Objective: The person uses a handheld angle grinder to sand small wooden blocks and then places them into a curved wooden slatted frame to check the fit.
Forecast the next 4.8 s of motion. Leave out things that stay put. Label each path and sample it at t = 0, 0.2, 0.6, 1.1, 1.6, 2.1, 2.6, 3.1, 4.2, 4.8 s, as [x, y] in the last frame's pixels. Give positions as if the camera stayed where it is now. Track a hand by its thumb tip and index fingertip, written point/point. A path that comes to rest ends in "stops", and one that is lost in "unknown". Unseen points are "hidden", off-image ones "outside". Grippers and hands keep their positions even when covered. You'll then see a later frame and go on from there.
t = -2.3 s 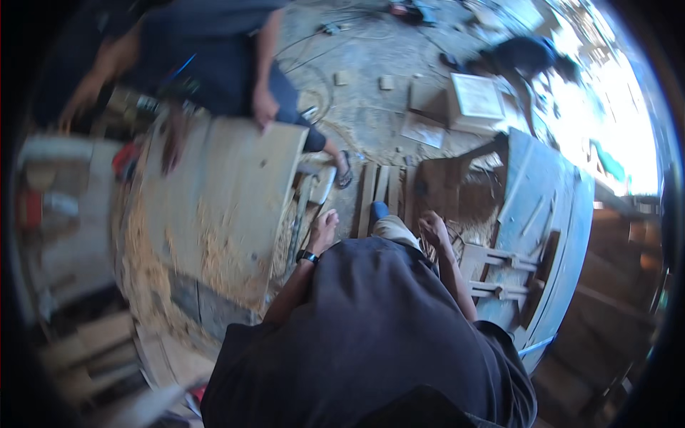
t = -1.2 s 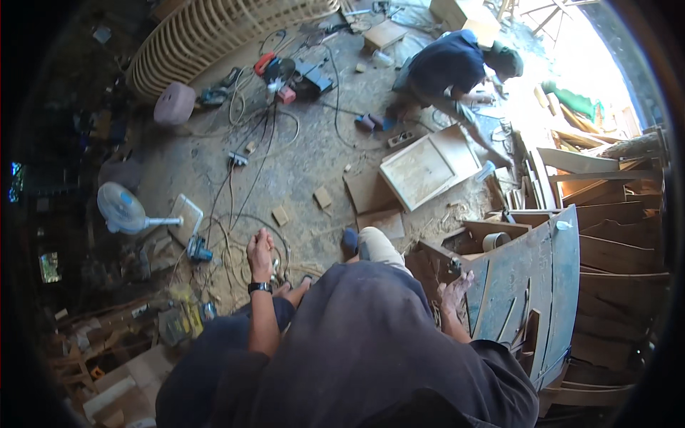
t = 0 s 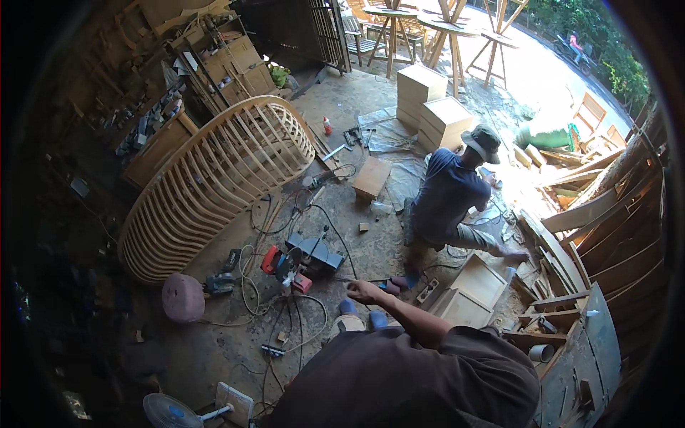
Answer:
small wooden wedge block: hidden hidden hidden hidden hidden [308, 114] [288, 79] [293, 89] [287, 113] hidden
left hand: [301, 372]/[299, 377] [294, 345]/[293, 350] [275, 295]/[281, 305] [292, 273]/[298, 281] [305, 197]/[310, 205] [302, 112]/[306, 112] [291, 78]/[290, 80] [295, 90]/[285, 94] [290, 118]/[283, 118] [298, 123]/[290, 126]
right hand: [347, 293]/[349, 292] [409, 304]/[416, 305] [410, 270]/[413, 272] [419, 246]/[422, 250] [405, 172]/[406, 176] [408, 143]/[412, 147] [303, 68]/[303, 72] [294, 87]/[293, 89] [288, 111]/[288, 112] [292, 108]/[288, 108]

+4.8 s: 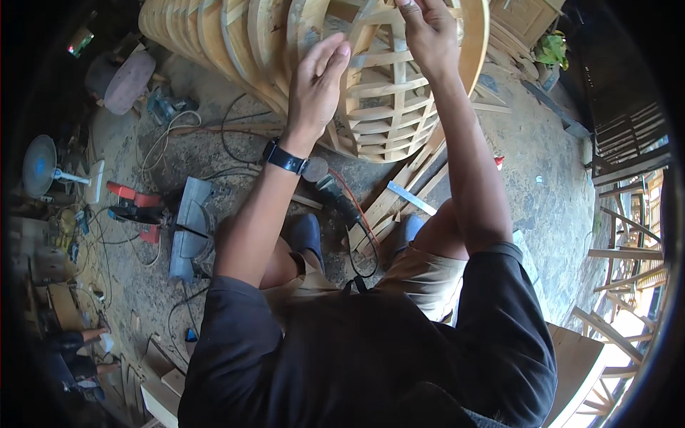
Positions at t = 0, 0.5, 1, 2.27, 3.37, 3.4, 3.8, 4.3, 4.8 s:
small wooden wedge block: hidden hidden [217, 108] [249, 143] [310, 152] [309, 151] [314, 153] stops
angle grinder with sanding disc: [334, 195] [334, 195] [336, 198] [354, 195] [362, 197] stops
left hand: [348, 52]/[338, 35] [224, 101]/[234, 88] [206, 115]/[211, 100] [253, 153]/[242, 133] [302, 160]/[303, 141] [302, 159]/[302, 140] [306, 159]/[307, 140] [303, 160]/[306, 139] [313, 161]/[308, 142]
right hand: outside [331, 151]/[333, 144] [331, 210]/[342, 199] [360, 205]/[346, 174] [388, 177]/[355, 179] stops

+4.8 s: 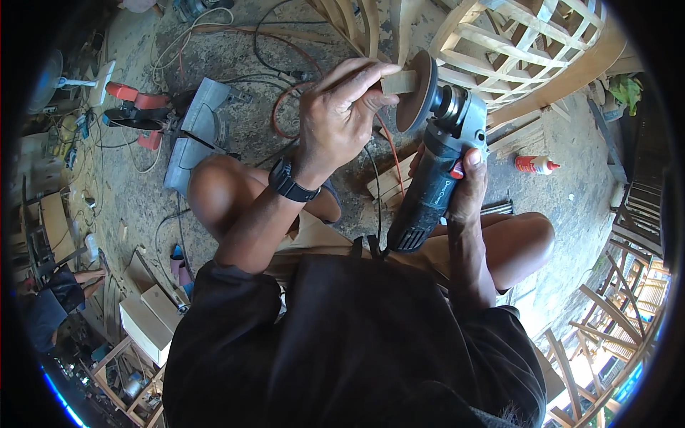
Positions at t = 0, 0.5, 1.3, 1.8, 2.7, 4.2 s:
small wooden wedge block: [398, 83] [389, 70] [397, 81] [398, 83] outside hidden
angle grinder with sanding disc: [440, 162] [444, 160] [442, 159] [444, 159] [539, 173] [544, 170]
left hand: [394, 92]/[396, 65] [384, 76]/[385, 50] [396, 91]/[394, 65] [393, 92]/[398, 68] outside unknown
right hand: [480, 151]/[431, 133] [489, 154]/[437, 131] [479, 148]/[442, 129] [479, 150]/[447, 129] [583, 189]/[550, 145] [584, 190]/[555, 145]

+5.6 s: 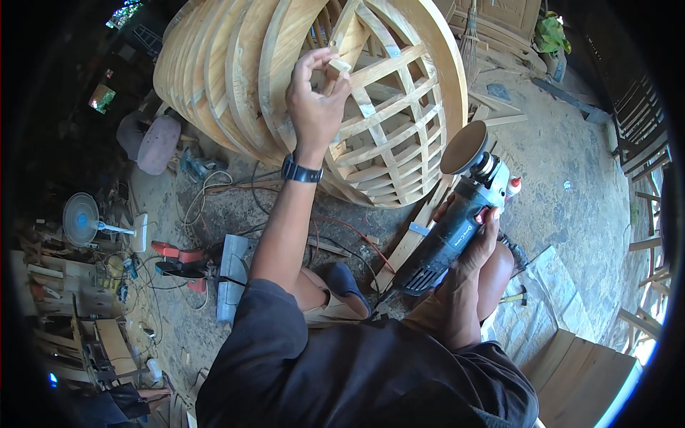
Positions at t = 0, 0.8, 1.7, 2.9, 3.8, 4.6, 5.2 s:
small wooden wedge block: [337, 68] [311, 186] [348, 207] stops
angle grinder with sanding disc: [458, 218] [405, 253] [397, 253] stops
left hand: [350, 76]/[332, 54] [314, 196]/[302, 171] [348, 215]/[342, 200] [350, 215]/[343, 199] [353, 218]/[346, 203] [344, 209]/[338, 196] [350, 216]/[343, 201]
right hand: [501, 211]/[460, 190] [430, 238]/[407, 225] [413, 237]/[402, 229] [409, 241]/[398, 234] [411, 240]/[401, 232] [403, 244]/[410, 218] [405, 245]/[413, 218]

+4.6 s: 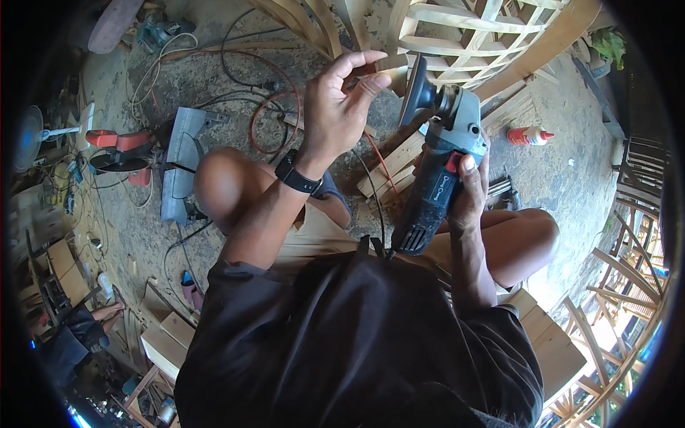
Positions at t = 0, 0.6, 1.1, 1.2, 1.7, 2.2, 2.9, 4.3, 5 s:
small wooden wedge block: [393, 71] [399, 77] [398, 80] [398, 80] [395, 77] [393, 76] [357, 50] [400, 83] [407, 89]
left hand: [388, 76]/[378, 56] [397, 89]/[386, 65] [395, 91]/[388, 68] [392, 90]/[386, 69] [387, 84]/[379, 59] [387, 88]/[377, 64] [335, 56]/[339, 32] [395, 89]/[393, 75] [398, 94]/[396, 79]
right hand: [470, 155]/[464, 121] [471, 158]/[468, 122] [472, 159]/[468, 123] [473, 162]/[471, 123] [471, 163]/[477, 126] [464, 158]/[470, 124] [466, 163]/[474, 123] [476, 159]/[458, 134] [474, 160]/[466, 128]

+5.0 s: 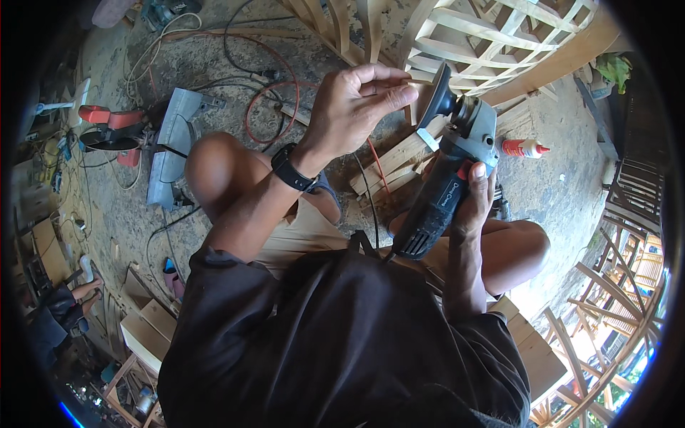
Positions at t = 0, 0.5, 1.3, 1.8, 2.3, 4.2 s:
small wooden wedge block: [420, 90] [419, 91] [413, 95] [398, 76] [413, 95] [411, 96]
left hand: [411, 94]/[408, 79] [409, 92]/[407, 78] [403, 88]/[402, 78] [380, 65]/[389, 62] [402, 88]/[403, 78] [397, 86]/[402, 78]

